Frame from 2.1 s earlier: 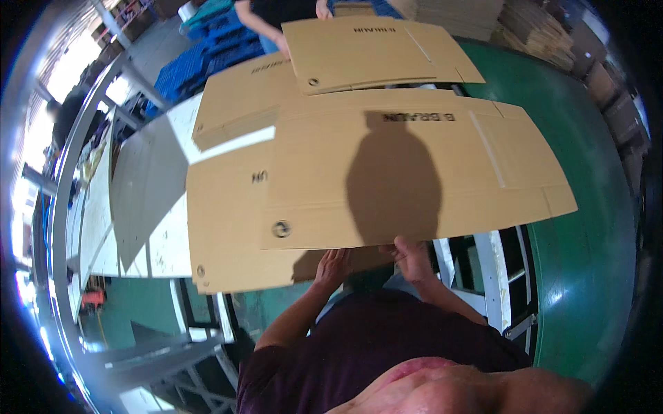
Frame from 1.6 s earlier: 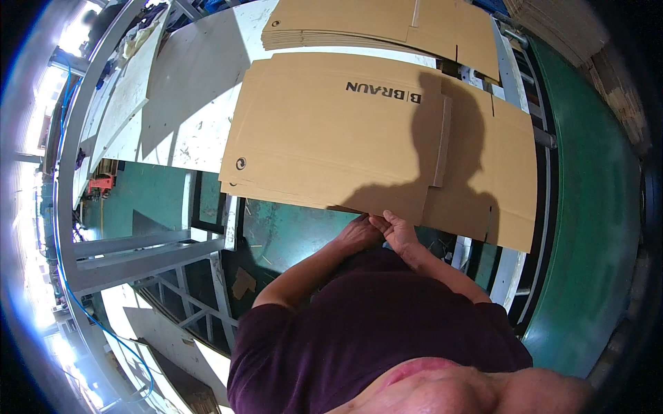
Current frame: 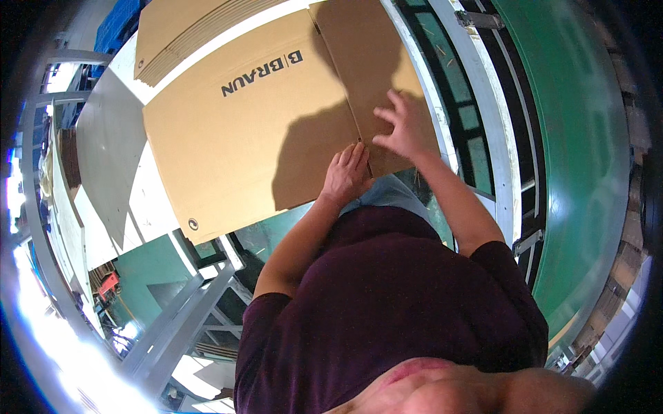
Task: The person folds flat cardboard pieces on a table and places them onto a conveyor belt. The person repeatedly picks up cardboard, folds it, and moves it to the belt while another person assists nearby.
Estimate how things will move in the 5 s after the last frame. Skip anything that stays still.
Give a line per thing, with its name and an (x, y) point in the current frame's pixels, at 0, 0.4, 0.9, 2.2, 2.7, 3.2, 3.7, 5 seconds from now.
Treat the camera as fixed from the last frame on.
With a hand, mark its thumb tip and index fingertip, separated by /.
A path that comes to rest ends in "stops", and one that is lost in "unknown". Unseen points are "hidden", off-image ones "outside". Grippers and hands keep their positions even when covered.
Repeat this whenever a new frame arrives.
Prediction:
flat brown B|BRAUN cardboard box: (285, 119) (288, 95) (285, 82) (291, 112) (286, 101) (290, 102) (288, 126) (388, 106)
flat brown B|BRAUN cardboard box: hidden hidden hidden (582, 208) (582, 208) (582, 208) (582, 208) (580, 120)
left hand: (371, 181)/(369, 149) (372, 186)/(370, 160) (370, 184)/(375, 165) (166, 175)/(166, 181) (152, 181)/(163, 201) (171, 165)/(170, 173) (374, 185)/(370, 157) (340, 184)/(338, 165)
right hand: (381, 136)/(383, 109) (398, 39)/(399, 51) (398, 42)/(408, 55) (390, 81)/(409, 75) (387, 85)/(409, 72) (388, 84)/(408, 64) (383, 89)/(408, 65) (542, 161)/(547, 155)

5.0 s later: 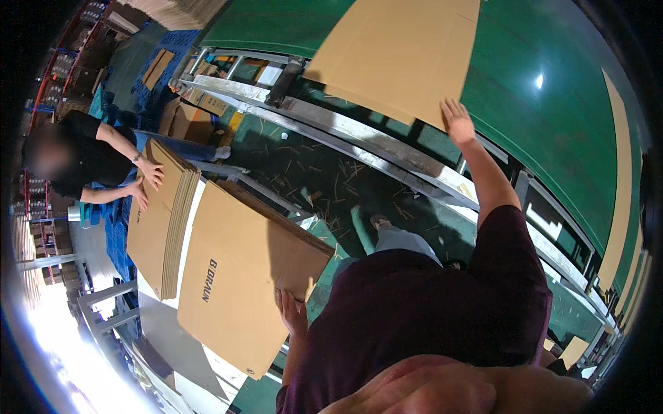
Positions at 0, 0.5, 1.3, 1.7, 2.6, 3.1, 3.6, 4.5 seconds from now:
flat brown B|BRAUN cardboard box: (402, 52) (361, 27) (333, 71) (235, 219) (235, 305) (234, 295) (232, 287) (238, 283)
left hand: (303, 304)/(290, 295) (302, 301)/(291, 293) (288, 285)/(278, 275) (305, 298)/(295, 291) (312, 319)/(305, 312) (311, 293)/(302, 284) (317, 294)/(297, 286) (219, 311)/(211, 317)
right hand: (447, 113)/(444, 102) outside (352, 114)/(363, 112) (269, 295)/(263, 288) (313, 283)/(314, 279) (303, 210)/(291, 199) (290, 273)/(274, 257) (251, 247)/(234, 232)

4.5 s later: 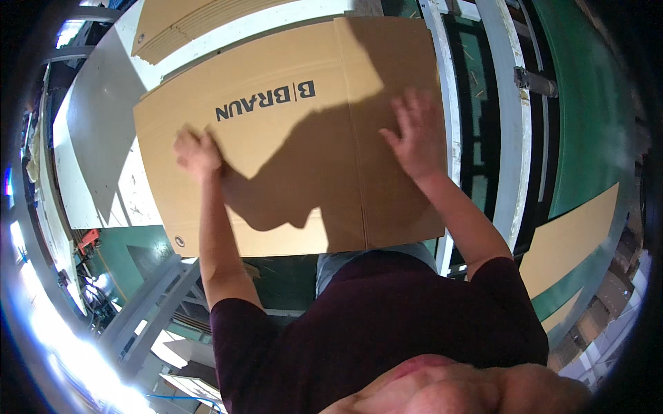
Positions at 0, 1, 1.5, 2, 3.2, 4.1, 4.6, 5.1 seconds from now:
flat brown B|BRAUN cardboard box: (295, 140) (311, 163) (311, 165) (300, 149) (282, 137) stops
flat brown B|BRAUN cardboard box: (570, 240) (570, 240) (570, 240) (570, 240) (570, 240) hidden (552, 132) (506, 134)
left hand: (205, 134)/(183, 133) (247, 89)/(213, 85) (243, 86)/(209, 82) (345, 218)/(339, 179) (352, 236)/(357, 219) (343, 234)/(343, 210) (337, 234)/(341, 210) (357, 228)/(362, 209)
right hand: (380, 132)/(393, 100) (366, 222)/(357, 202) (372, 244)/(369, 239) (403, 142)/(440, 101) (444, 161)/(453, 150) (619, 312)/(621, 307) (531, 163)/(530, 158) (504, 199)/(503, 196)

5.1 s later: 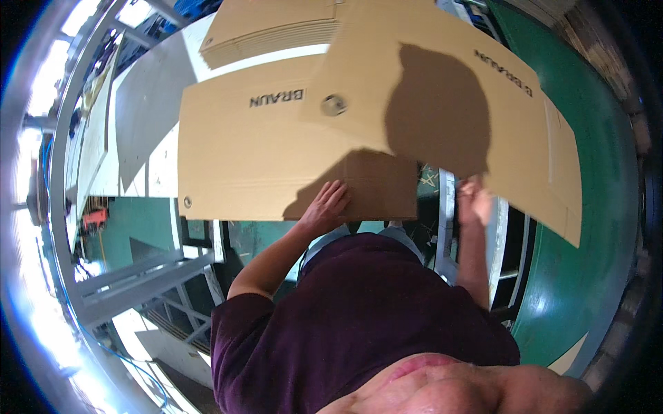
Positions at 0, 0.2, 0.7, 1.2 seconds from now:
flat brown B|BRAUN cardboard box: (451, 109) (329, 138) (304, 154) (348, 145)
left hand: (344, 214)/(349, 193) (352, 214)/(353, 197) (325, 241)/(328, 237) (366, 221)/(373, 209)
right hand: (471, 179)/(470, 178) (390, 205)/(383, 195) (320, 215)/(309, 225) (476, 168)/(491, 159)

